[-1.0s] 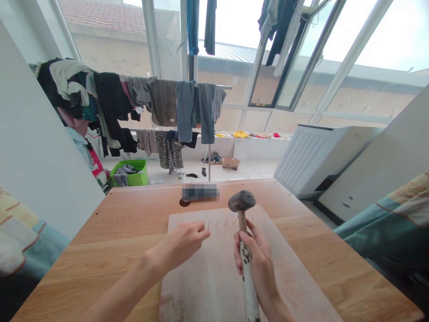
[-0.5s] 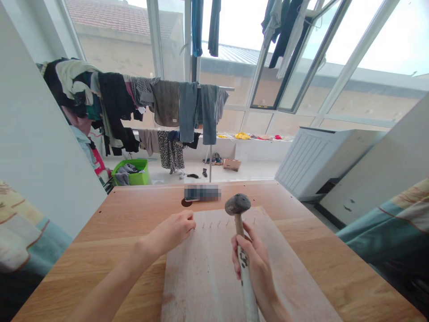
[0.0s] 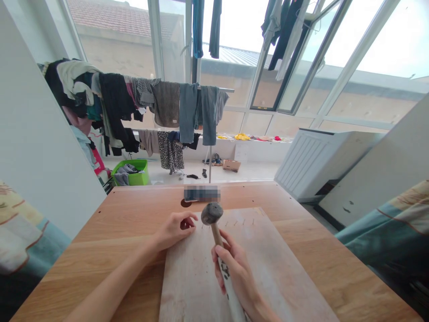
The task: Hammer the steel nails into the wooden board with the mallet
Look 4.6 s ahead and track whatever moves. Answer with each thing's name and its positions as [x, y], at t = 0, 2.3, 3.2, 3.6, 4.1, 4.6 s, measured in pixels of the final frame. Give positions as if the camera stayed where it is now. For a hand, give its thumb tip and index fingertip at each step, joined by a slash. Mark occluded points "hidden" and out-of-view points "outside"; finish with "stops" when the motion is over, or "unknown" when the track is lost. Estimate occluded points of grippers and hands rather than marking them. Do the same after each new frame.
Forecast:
rubber mallet: [221, 249] [259, 280] stops
pale wooden board: [228, 267] [320, 279] [243, 266] [239, 258] stops
left hand: [193, 228]/[197, 223] [276, 307]/[273, 274] [163, 271]/[166, 258] [189, 233]/[191, 227] [195, 229]/[198, 227] [202, 226]/[204, 226]
right hand: [216, 243]/[211, 229] [385, 279]/[377, 271] [297, 261]/[289, 249] [245, 221]/[239, 218] [236, 219]/[231, 224] unknown

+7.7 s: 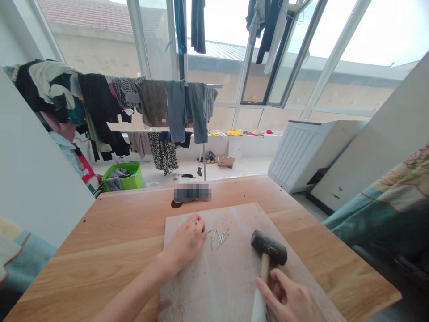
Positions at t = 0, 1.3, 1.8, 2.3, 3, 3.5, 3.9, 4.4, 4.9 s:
rubber mallet: [264, 276] [291, 265] [291, 253] [278, 245] [286, 253] [285, 249] [281, 247] [272, 244] [269, 248]
left hand: [203, 231]/[205, 235] [247, 217]/[255, 221] [251, 218]/[255, 213] [250, 217]/[254, 210] [230, 236]/[236, 241] [239, 218]/[245, 220] [237, 221]/[244, 221] [242, 219]/[245, 213] [239, 224]/[243, 214]
right hand: [259, 281]/[270, 297] [280, 263]/[275, 250] [277, 237]/[278, 246] [266, 232]/[260, 228] [274, 241]/[268, 237] [271, 233]/[271, 239] [268, 232]/[263, 231] [260, 230]/[254, 224] [257, 236]/[251, 229]

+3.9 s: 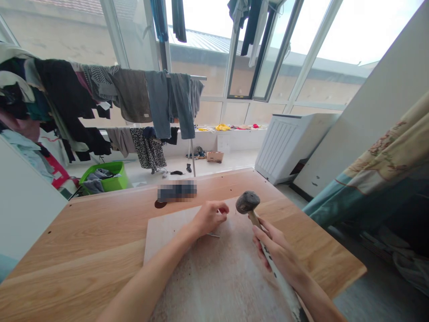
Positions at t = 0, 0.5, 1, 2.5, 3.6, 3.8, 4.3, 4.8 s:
rubber mallet: [263, 240] [255, 238] [253, 241] [247, 240] [244, 244] [244, 243] [244, 244] [236, 240]
left hand: [223, 216]/[230, 216] [227, 214]/[231, 208] [225, 219]/[228, 209] [216, 216]/[222, 212] [206, 234]/[215, 231] [208, 227]/[214, 224] [206, 218]/[210, 218] [207, 220]/[209, 219]
right hand: [251, 225]/[247, 224] [244, 224]/[239, 218] [241, 231]/[236, 223] [236, 229]/[230, 226] [234, 235]/[228, 220] [234, 235]/[228, 219] [235, 235]/[228, 221] [224, 231]/[221, 228]

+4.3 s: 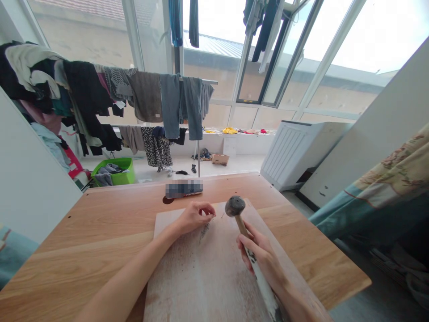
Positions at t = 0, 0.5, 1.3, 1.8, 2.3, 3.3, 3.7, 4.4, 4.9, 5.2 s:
rubber mallet: [247, 243] [240, 238] [233, 243] [236, 241] [237, 241] [230, 244] [228, 246] [232, 244] stops
steel nail: hidden hidden hidden hidden hidden hidden hidden [200, 222] [197, 213] [198, 219]
left hand: [211, 217]/[215, 217] [212, 218]/[214, 218] [211, 219]/[215, 212] [202, 231]/[213, 225] [204, 215]/[206, 215] [207, 220]/[207, 216] [208, 224]/[206, 209] [196, 234]/[196, 231] [198, 217]/[202, 215] [198, 221]/[198, 220]
right hand: [239, 233]/[233, 221] [230, 229]/[226, 227] [224, 235]/[219, 220] [228, 232]/[224, 219] [228, 232]/[223, 221] [222, 238]/[215, 223] [219, 240]/[213, 225] [224, 235]/[219, 221] stops

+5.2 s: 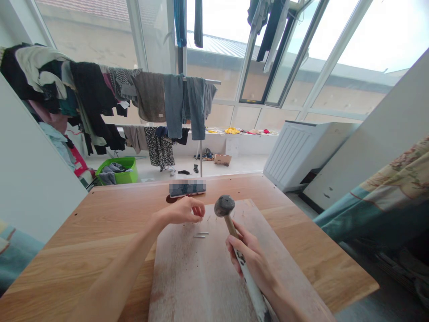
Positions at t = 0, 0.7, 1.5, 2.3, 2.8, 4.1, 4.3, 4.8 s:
rubber mallet: [236, 243] [225, 247] [223, 247] [233, 242] [233, 242] [214, 246] [219, 241] [221, 240]
steel nail: [203, 233] [203, 233] [203, 233] [204, 226] [192, 221] stops
steel nail: [199, 237] [199, 237] [199, 237] [199, 237] [199, 237] [199, 237] [199, 237] [189, 221]
left hand: [201, 220]/[201, 219] [199, 222]/[205, 217] [195, 229]/[194, 222] [201, 231]/[206, 229] [192, 220]/[195, 220] [192, 223]/[191, 214] [192, 233]/[191, 231] [176, 228]/[181, 233]
right hand: [228, 234]/[222, 220] [218, 242]/[210, 227] [217, 242]/[209, 226] [227, 234]/[222, 219] [226, 234]/[221, 221] [204, 241]/[197, 225] [210, 234]/[206, 219] [212, 232]/[209, 217]

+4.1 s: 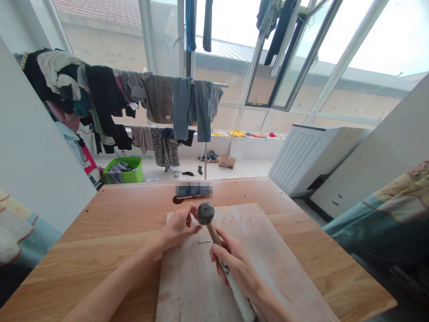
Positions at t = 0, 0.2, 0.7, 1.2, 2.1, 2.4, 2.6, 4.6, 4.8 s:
rubber mallet: [220, 249] [225, 243] [228, 243] [227, 243] [214, 223] [204, 213] [201, 215] [355, 287] [355, 287]
pale wooden board: [227, 261] [227, 261] [227, 261] [227, 261] [227, 261] [227, 261] [227, 261] [276, 267] [284, 260]
steel nail: [204, 242] [204, 242] [195, 222] [190, 225] [192, 227] [191, 225] [188, 225] [233, 219] hidden
left hand: [199, 224]/[197, 216] [198, 235]/[198, 233] [183, 229]/[188, 235] [180, 227]/[186, 234] [188, 228]/[192, 223] [188, 227]/[193, 224] [188, 228]/[192, 225] outside/[245, 288] [235, 248]/[236, 231]
right hand: [212, 244]/[204, 227] [218, 236]/[213, 221] [220, 235]/[216, 219] [220, 235]/[215, 219] [215, 238]/[208, 224] [208, 244]/[201, 228] [206, 249]/[199, 234] [346, 282]/[320, 264] [348, 270]/[335, 258]

